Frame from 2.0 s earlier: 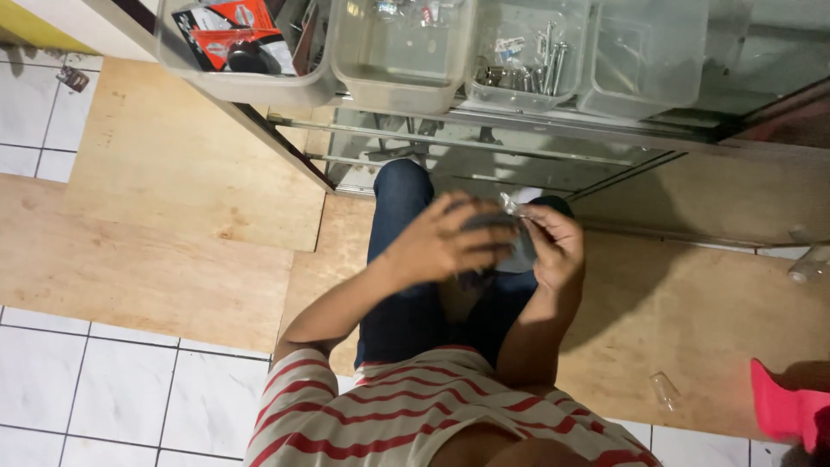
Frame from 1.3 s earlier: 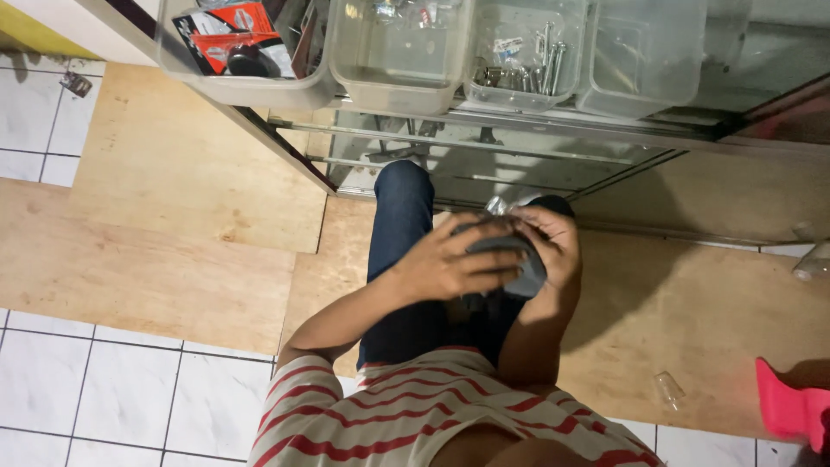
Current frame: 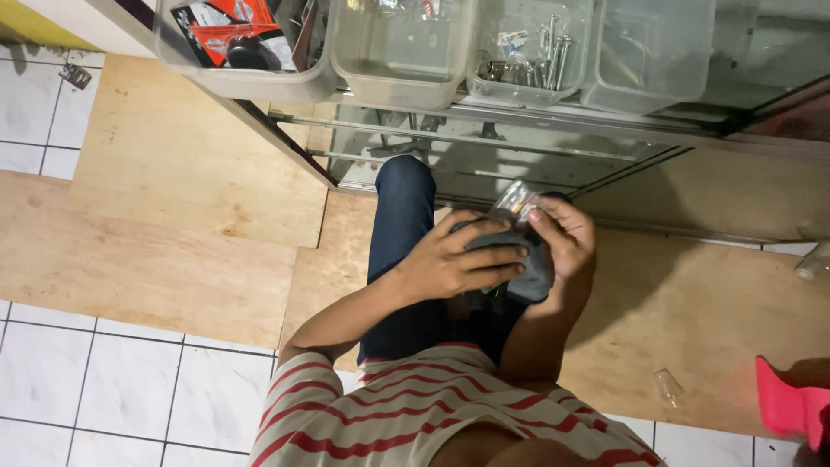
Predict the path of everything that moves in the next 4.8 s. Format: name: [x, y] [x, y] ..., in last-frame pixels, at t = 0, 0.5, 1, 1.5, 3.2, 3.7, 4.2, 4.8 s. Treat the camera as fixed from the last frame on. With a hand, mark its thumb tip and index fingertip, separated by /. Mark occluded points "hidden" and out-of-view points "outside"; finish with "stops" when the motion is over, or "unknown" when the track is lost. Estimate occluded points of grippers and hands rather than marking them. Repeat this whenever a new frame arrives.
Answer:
grey cloth with black and yellow trim: [512, 262] [485, 222] [502, 224] [508, 244] [508, 165] [507, 166] [503, 165] [497, 168]
small clear parts packet with white label: [516, 202] [530, 195] [528, 191] [523, 194] hidden hidden hidden outside
small clear parts packet with blue label: [511, 43] [511, 43] [511, 43] [511, 43] [511, 43] hidden hidden [551, 166]
left hand: [494, 273]/[515, 269] [461, 224]/[481, 210] [483, 224]/[508, 216] [490, 254]/[513, 251] [485, 167]/[502, 147] [487, 165]/[500, 149] [480, 168]/[497, 149] [476, 173]/[493, 150]
right hand: [534, 215]/[529, 203] [551, 208]/[546, 195] [544, 217]/[536, 200] [534, 209]/[530, 200] unknown

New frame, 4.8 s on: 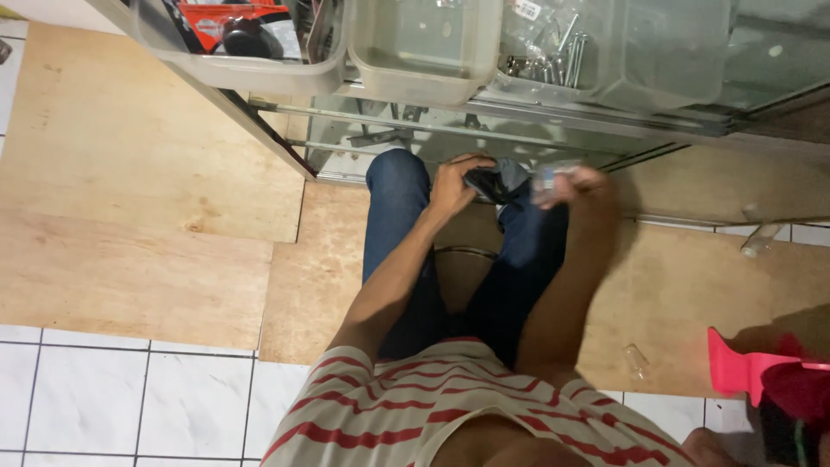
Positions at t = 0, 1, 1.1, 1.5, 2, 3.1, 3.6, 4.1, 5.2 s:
grey cloth with black and yellow trim: [494, 180] [501, 183] [505, 180] [497, 176] [479, 167] [473, 162] [478, 159] [492, 165] [497, 195]
small clear parts packet with blue label: [552, 185] [516, 186] [520, 183] [523, 176] [517, 173] [515, 175] [517, 173] [521, 175] hidden
left hand: [472, 185]/[491, 163] [493, 196]/[499, 157] [489, 204]/[510, 167] [473, 191]/[492, 150] [467, 186]/[482, 149] [459, 178]/[477, 149] [470, 174]/[488, 155] [483, 182]/[506, 164] [485, 203]/[489, 186]
right hand: [559, 178]/[550, 180] [508, 182]/[504, 182] [511, 183]/[506, 180] [516, 182]/[516, 175] [519, 183]/[515, 178] [517, 187]/[512, 174] [517, 187]/[515, 180] [517, 187]/[514, 177] [506, 184]/[502, 174]

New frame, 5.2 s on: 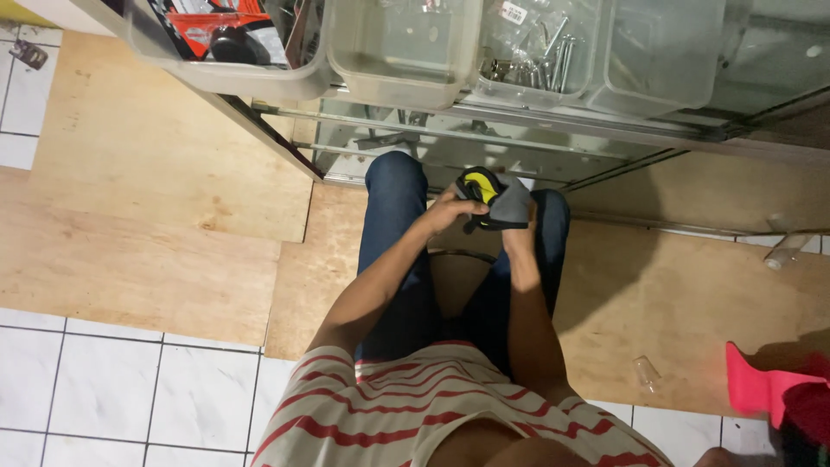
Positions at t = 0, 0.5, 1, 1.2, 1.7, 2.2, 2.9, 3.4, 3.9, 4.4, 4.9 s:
grey cloth with black and yellow trim: [494, 200] [491, 188] [665, 194] [622, 232] [516, 207] [565, 272] [613, 226] [581, 239] [577, 241] [564, 251] [544, 270]
small clear parts packet with blue label: hidden hidden [495, 166] [473, 180] [458, 185] [524, 224] [518, 236] [511, 234] stops
left hand: [481, 207]/[487, 191] [482, 196]/[484, 182] [497, 167]/[508, 142] [477, 194]/[465, 141] [452, 184]/[465, 162] [508, 232]/[535, 217] [499, 236]/[522, 211] [494, 228]/[519, 214] stops
right hand: [504, 190]/[499, 179] [537, 188]/[499, 172] [658, 223]/[682, 166] [613, 257]/[635, 206] [528, 218]/[543, 210] [570, 303]/[584, 268] [593, 257]/[596, 229] [580, 267]/[567, 251] [575, 264]/[568, 249] [563, 280]/[566, 245] [551, 291]/[532, 291]

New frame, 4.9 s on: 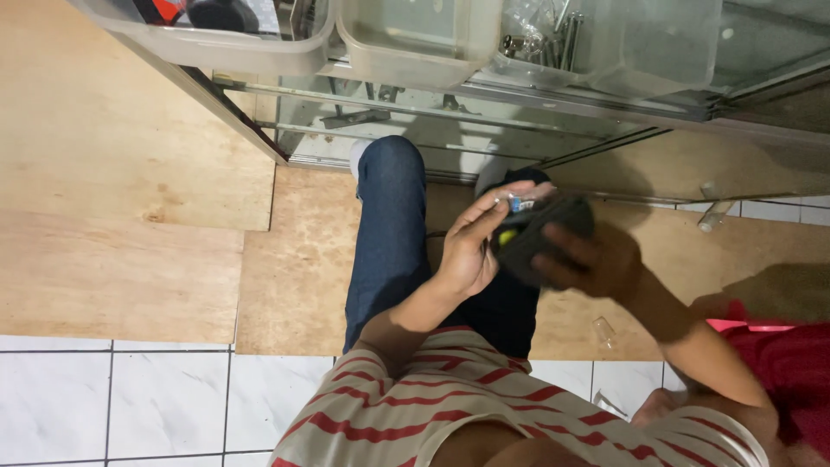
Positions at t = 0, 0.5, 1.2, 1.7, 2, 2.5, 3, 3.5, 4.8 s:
grey cloth with black and yellow trim: [541, 239] [539, 237] [558, 212] [538, 228] [605, 184] [607, 170] [539, 208] [532, 226] [556, 203]
small clear parts packet with blue label: [521, 201] [519, 192] [507, 192] [515, 195] [509, 196] [511, 197] [501, 187] hidden [513, 193]
left hand: [502, 203]/[526, 182] [492, 196]/[518, 177] [490, 201]/[521, 181] [489, 199]/[524, 182] [487, 200]/[512, 176] [490, 201]/[515, 175] [489, 192]/[504, 170] [495, 189]/[518, 166] [494, 189]/[516, 174]
right hand: [545, 259]/[533, 261] [548, 262]/[538, 263] [552, 240]/[551, 225] [540, 245]/[525, 247] [588, 207]/[587, 200] [578, 200]/[591, 184] [517, 230]/[540, 214] [552, 240]/[560, 234] [565, 213]/[569, 205]

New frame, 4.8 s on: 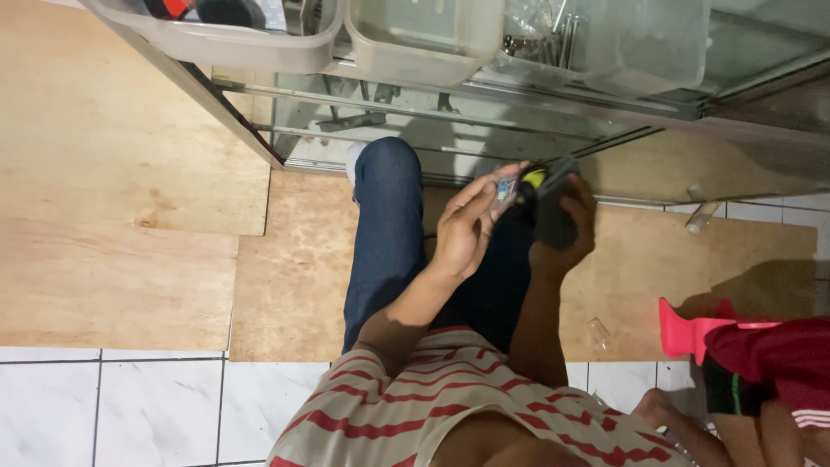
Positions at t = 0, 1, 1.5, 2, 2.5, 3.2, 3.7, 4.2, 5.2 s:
grey cloth with black and yellow trim: [549, 198] [525, 209] [521, 235] [556, 228] [571, 218] [533, 214] [540, 211] [547, 212] [449, 257]
small clear parts packet with blue label: [507, 189] [512, 188] [515, 188] [509, 196] [504, 189] [502, 193] [501, 195] [506, 195] [477, 170]
left hand: [488, 186]/[510, 170] [484, 188]/[510, 172] [491, 190]/[513, 173] [494, 195]/[517, 178] [484, 190]/[507, 171] [491, 201]/[507, 188] [491, 198]/[512, 178] [490, 197]/[516, 174] [456, 160]/[481, 150]
right hand: [558, 208]/[561, 201] [528, 233]/[543, 219] [541, 251]/[548, 243] [565, 248]/[576, 237] [576, 237]/[584, 230] [532, 232]/[545, 222] [550, 229]/[557, 210] [557, 225]/[562, 209] [451, 260]/[443, 239]

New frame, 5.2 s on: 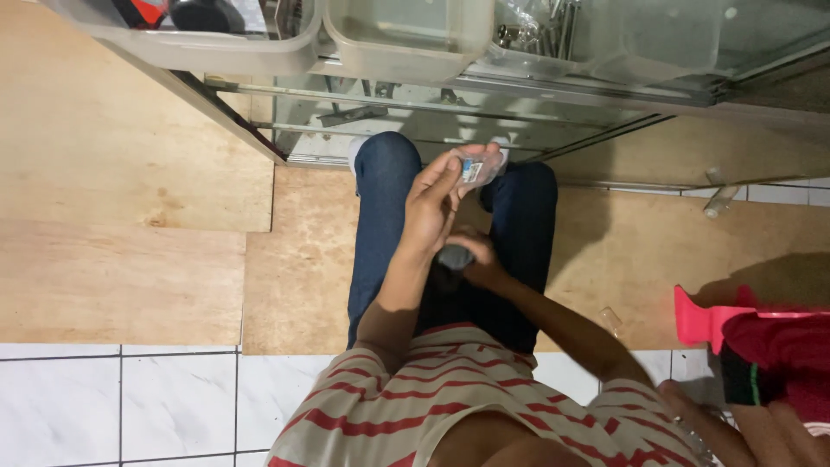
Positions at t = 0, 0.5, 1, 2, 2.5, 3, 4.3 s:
grey cloth with black and yellow trim: [455, 256] [469, 251] [550, 180] [535, 190] [534, 196] [509, 223] [487, 210]
small clear parts packet with blue label: [477, 169] [486, 164] [499, 185] [494, 186] [492, 190] [473, 176] [484, 171]
left hand: [455, 159]/[482, 149] [468, 161]/[489, 143] [484, 182]/[506, 166] [484, 188]/[500, 166] [480, 190]/[497, 166] [450, 172]/[474, 150] [460, 183]/[474, 161]
right hand: [458, 258]/[449, 237] [463, 263]/[463, 241] [543, 192]/[550, 177] [528, 198]/[538, 189] [532, 199]/[539, 194] [506, 227]/[508, 210] [486, 215]/[492, 190]

